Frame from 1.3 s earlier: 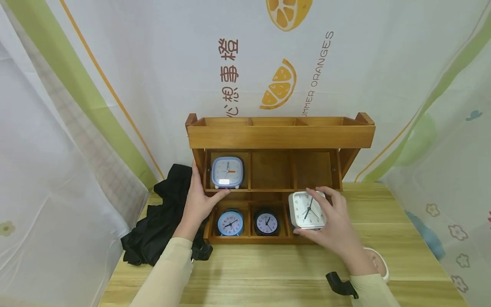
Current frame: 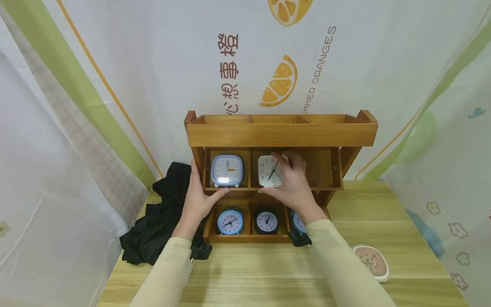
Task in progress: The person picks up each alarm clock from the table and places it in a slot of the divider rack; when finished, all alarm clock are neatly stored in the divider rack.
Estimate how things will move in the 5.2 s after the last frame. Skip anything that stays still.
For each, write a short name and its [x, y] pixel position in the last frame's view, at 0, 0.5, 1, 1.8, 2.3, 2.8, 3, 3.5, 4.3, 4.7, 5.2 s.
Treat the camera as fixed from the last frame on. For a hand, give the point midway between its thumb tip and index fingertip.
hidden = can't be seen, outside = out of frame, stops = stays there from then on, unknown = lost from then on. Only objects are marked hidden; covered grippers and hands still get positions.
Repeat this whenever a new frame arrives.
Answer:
cream alarm clock with pink face: [371, 262] [371, 262] [371, 262] [371, 262] [371, 262] [371, 262] [371, 262] [369, 261] [367, 255] [360, 227] [339, 198]
right hand: [266, 174] [265, 174] [264, 176] [279, 185] [306, 204] [336, 237] [349, 247] [364, 259] [359, 255] [352, 227] [331, 201]

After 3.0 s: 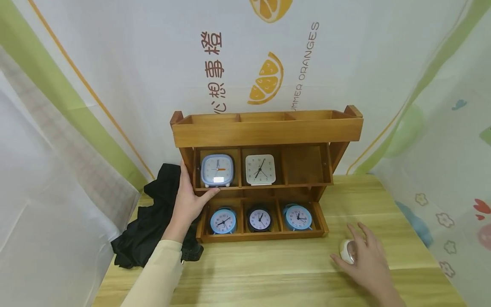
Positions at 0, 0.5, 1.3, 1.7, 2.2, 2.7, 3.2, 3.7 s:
cream alarm clock with pink face: [359, 255] [359, 254] [357, 249] [349, 221] [326, 194] [312, 178] [305, 168] [304, 165]
right hand: [341, 242] [356, 253] [351, 249] [343, 222] [321, 197] [306, 179] [300, 170] [298, 166]

